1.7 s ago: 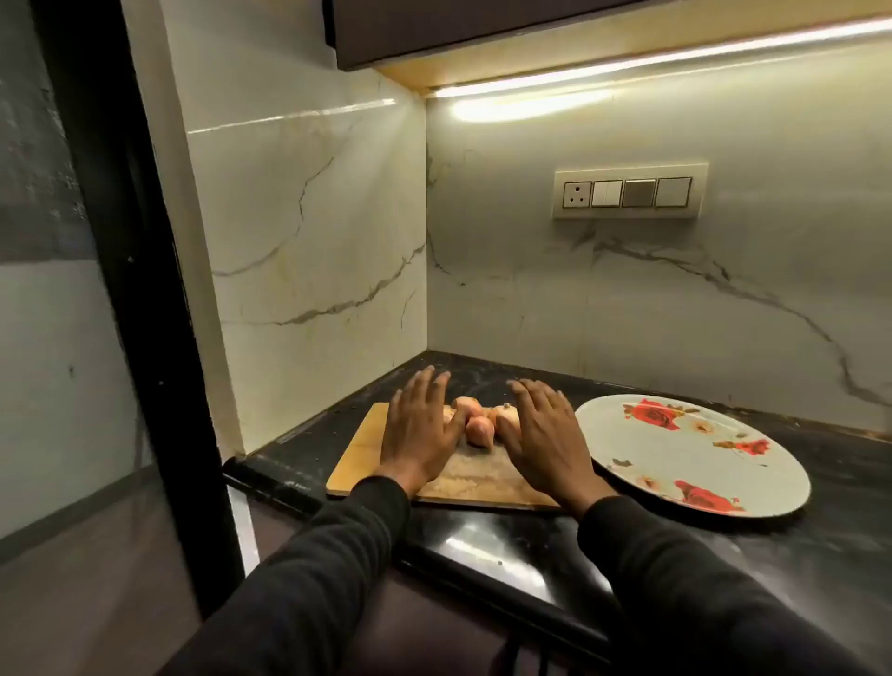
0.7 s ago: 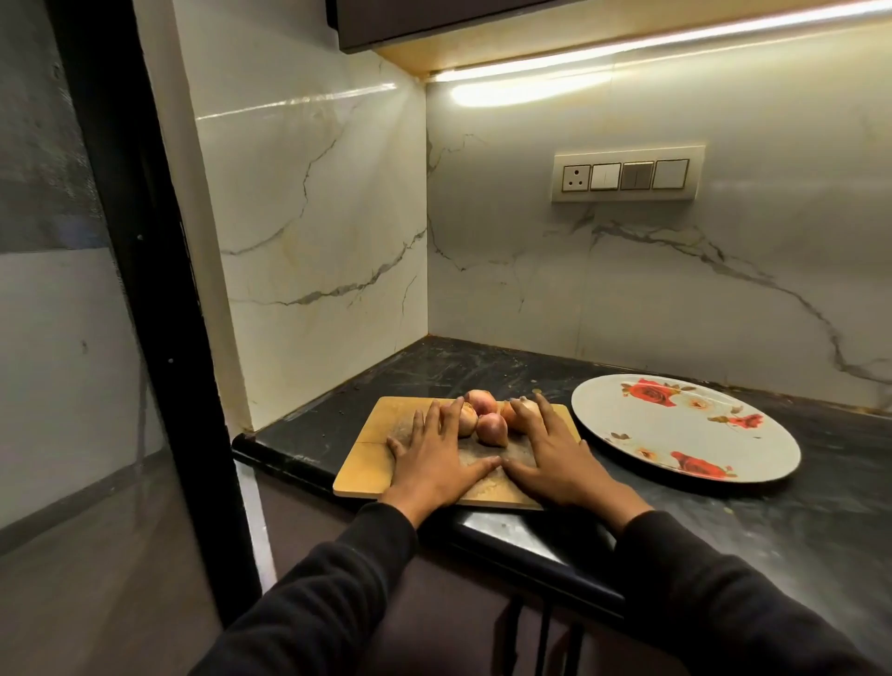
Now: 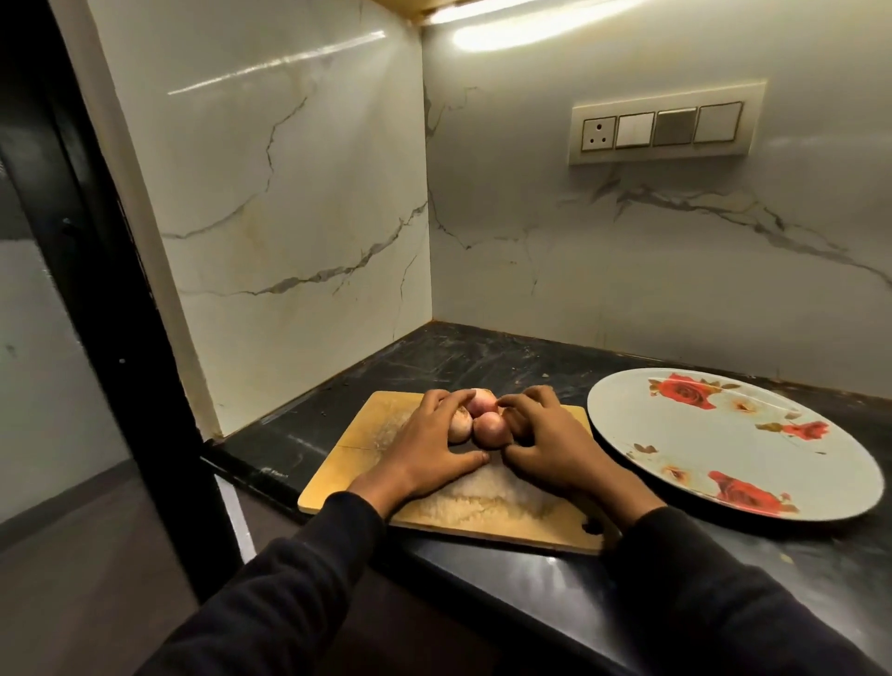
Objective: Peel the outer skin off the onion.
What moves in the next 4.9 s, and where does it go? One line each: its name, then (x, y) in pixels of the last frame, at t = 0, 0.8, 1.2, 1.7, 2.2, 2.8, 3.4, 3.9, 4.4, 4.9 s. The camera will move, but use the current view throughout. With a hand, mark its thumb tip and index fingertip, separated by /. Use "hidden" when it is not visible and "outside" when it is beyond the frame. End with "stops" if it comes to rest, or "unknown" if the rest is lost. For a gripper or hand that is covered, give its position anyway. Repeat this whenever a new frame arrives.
pinkish-orange onion: (459, 424) (446, 409) (439, 402) (445, 395) (450, 387) (448, 388) (461, 392) (457, 391) (454, 382) (462, 405)
left hand: (489, 455)/(474, 390) (467, 441)/(457, 398) (467, 439)/(457, 387) (454, 398)/(454, 388) (479, 396)/(480, 393) (475, 391)/(479, 389) (498, 429)/(485, 379) (492, 420)/(477, 375) (489, 406)/(478, 361) (503, 442)/(485, 394)
right hand: (503, 448)/(497, 400) (482, 441)/(489, 399) (480, 437)/(489, 383) (483, 417)/(477, 402) (481, 396)/(480, 423) (480, 397)/(482, 421) (492, 396)/(499, 426) (492, 404)/(502, 420) (488, 407)/(495, 422) (487, 393)/(479, 427)

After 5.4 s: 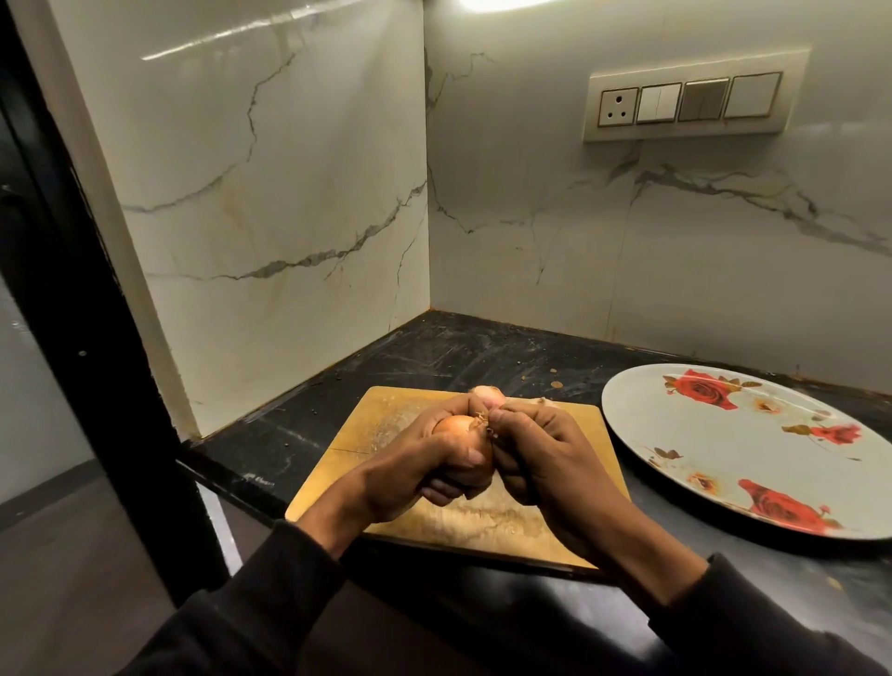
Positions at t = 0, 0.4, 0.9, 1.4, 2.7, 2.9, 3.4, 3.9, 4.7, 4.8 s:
pinkish-orange onion: (461, 439) (458, 440) (474, 425) (462, 423) (471, 430) (466, 421) (470, 425) (464, 423) (472, 403) (479, 403)
left hand: (483, 453)/(497, 432) (469, 403)/(507, 459) (468, 381)/(504, 418) (438, 384)/(489, 422) (453, 372)/(483, 406) (488, 389)/(486, 407) (464, 381)/(485, 404) (457, 388)/(488, 404) (458, 398)/(471, 378) (470, 402)/(477, 379)
right hand: (490, 408)/(496, 449) (500, 407)/(523, 439) (502, 407)/(496, 444) (495, 418)/(492, 452) (487, 430)/(485, 415) (487, 422)/(483, 435) (496, 404)/(497, 431) (509, 398)/(506, 427) (477, 420)/(490, 402) (482, 417)/(494, 395)

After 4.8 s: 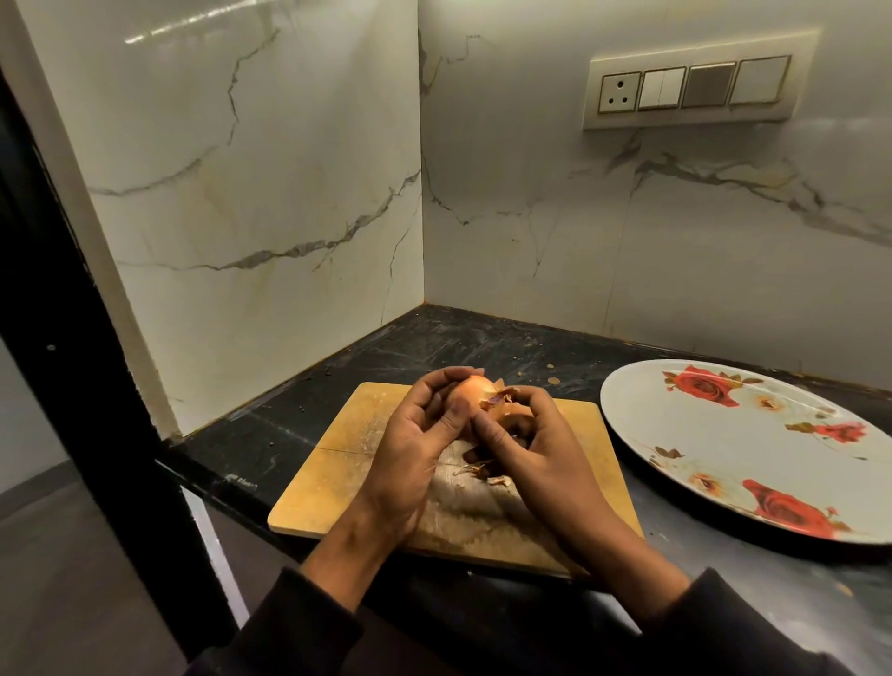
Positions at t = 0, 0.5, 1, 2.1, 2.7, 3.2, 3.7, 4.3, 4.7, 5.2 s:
pinkish-orange onion: (474, 401) (482, 416) (492, 406) (486, 412) (492, 415) (492, 419) (501, 416) (497, 411) (496, 416) (490, 447)
left hand: (464, 401)/(471, 376) (480, 392)/(480, 378) (467, 383)/(475, 358) (422, 377)/(435, 374) (473, 384)/(483, 367) (480, 387)/(495, 369) (480, 386)/(490, 373) (476, 381)/(480, 374) (476, 377)/(484, 369) (487, 397)/(491, 387)
right hand: (477, 417)/(490, 393) (487, 408)/(488, 364) (495, 395)/(492, 365) (480, 421)/(488, 382) (486, 408)/(483, 370) (485, 413)/(487, 370) (483, 413)/(484, 382) (484, 417)/(491, 375) (478, 412)/(483, 378) (497, 412)/(498, 399)

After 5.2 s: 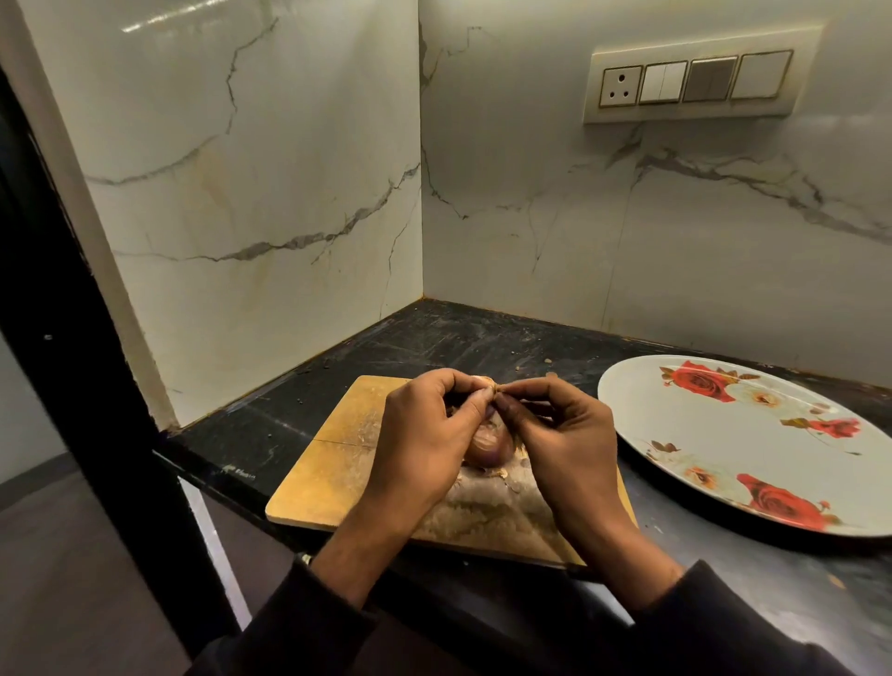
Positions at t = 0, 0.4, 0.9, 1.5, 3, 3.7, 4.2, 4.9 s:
pinkish-orange onion: (488, 439) (489, 452) (482, 454) (466, 440) (479, 423) (462, 425) stops
left hand: (485, 390)/(489, 379) (479, 401)/(484, 396) (450, 403)/(463, 404) (444, 395)/(456, 397) (457, 397)/(467, 388) (425, 376)/(431, 380) (436, 388)/(467, 386) (469, 425)/(470, 390)
right hand: (495, 404)/(496, 391) (499, 411)/(497, 410) (492, 416)/(485, 413) (485, 406)/(468, 399) (451, 434)/(470, 383) (438, 454)/(461, 399) (460, 428)/(478, 391) (482, 413)/(485, 410)

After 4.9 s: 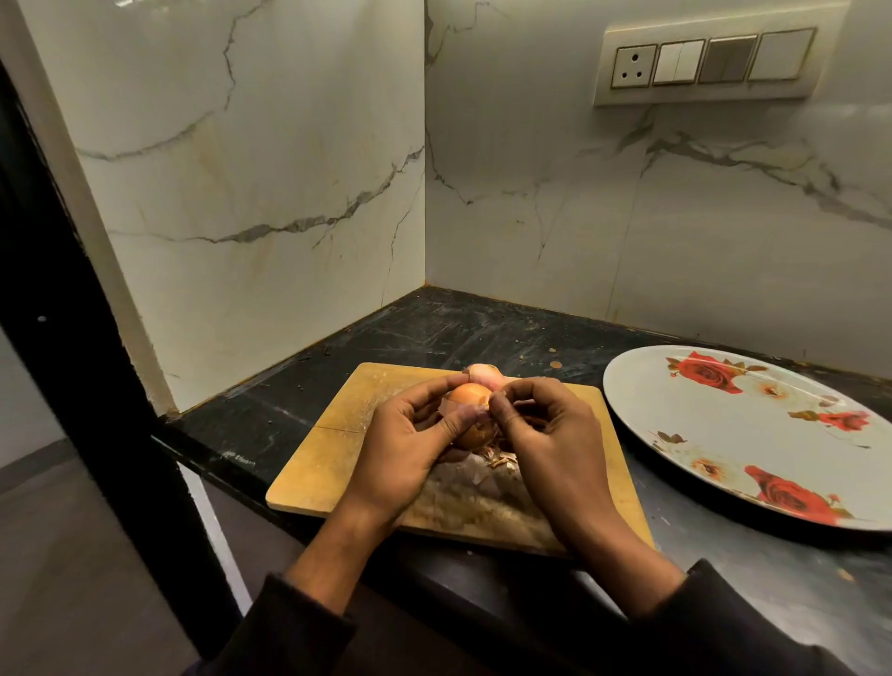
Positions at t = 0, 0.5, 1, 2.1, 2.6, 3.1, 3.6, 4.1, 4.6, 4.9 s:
pinkish-orange onion: (471, 414) (477, 423) (461, 415) (488, 432) (461, 417) (475, 401) (521, 432) (524, 423) (524, 428) (526, 435)
left hand: (475, 413)/(475, 378) (475, 412)/(487, 380) (461, 394)/(470, 379) (520, 453)/(478, 396) (498, 431)/(455, 380) (500, 429)/(481, 363) (505, 410)/(508, 404) (481, 388)/(507, 388) (521, 434)/(518, 401) (517, 438)/(516, 409)
right hand: (487, 401)/(491, 399) (498, 408)/(487, 415) (479, 406)/(484, 400) (522, 396)/(513, 384) (522, 397)/(507, 377) (484, 394)/(479, 372) (507, 459)/(519, 398) (523, 428)/(533, 393) (541, 416)/(529, 390) (534, 425)/(526, 392)

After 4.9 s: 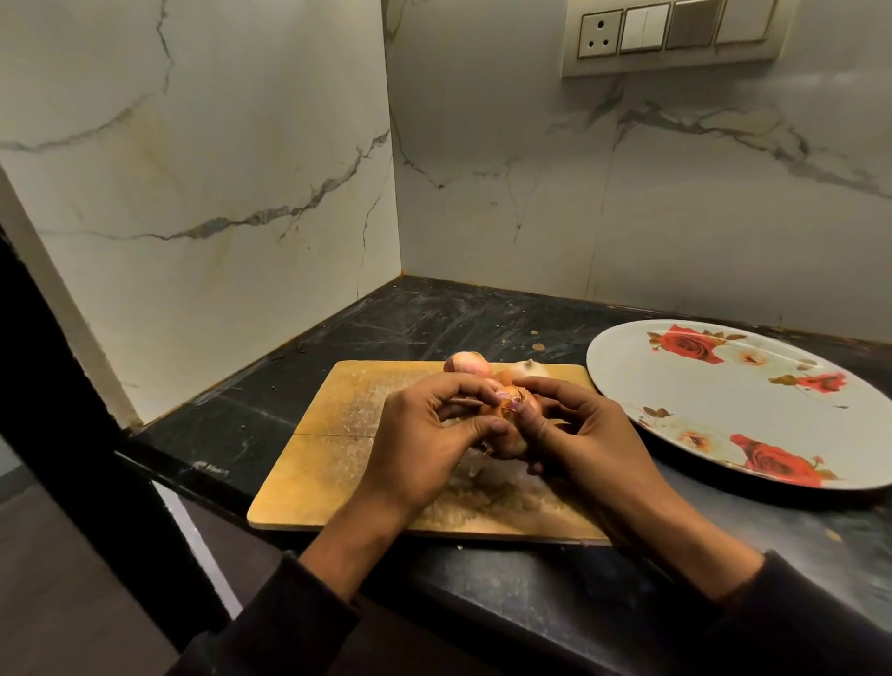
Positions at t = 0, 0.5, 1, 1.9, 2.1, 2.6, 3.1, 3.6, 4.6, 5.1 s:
pinkish-orange onion: (510, 421) (511, 424) (503, 421) (510, 427) (507, 426) (515, 413) (527, 394) (529, 395) (517, 416) (515, 403)
left hand: (502, 424)/(499, 395) (493, 419)/(495, 413) (488, 404)/(497, 408) (498, 416)/(503, 411) (490, 410)/(497, 411) (477, 396)/(485, 393) (476, 398)/(497, 401) (492, 396)/(495, 388) (489, 402)/(488, 384) (487, 390)/(486, 372)
right hand: (518, 410)/(508, 376) (511, 414)/(505, 377) (515, 404)/(504, 381) (523, 396)/(503, 385) (519, 391)/(493, 395) (532, 376)/(502, 400) (557, 361)/(524, 390) (556, 365)/(524, 376) (515, 397)/(518, 372) (524, 396)/(519, 356)

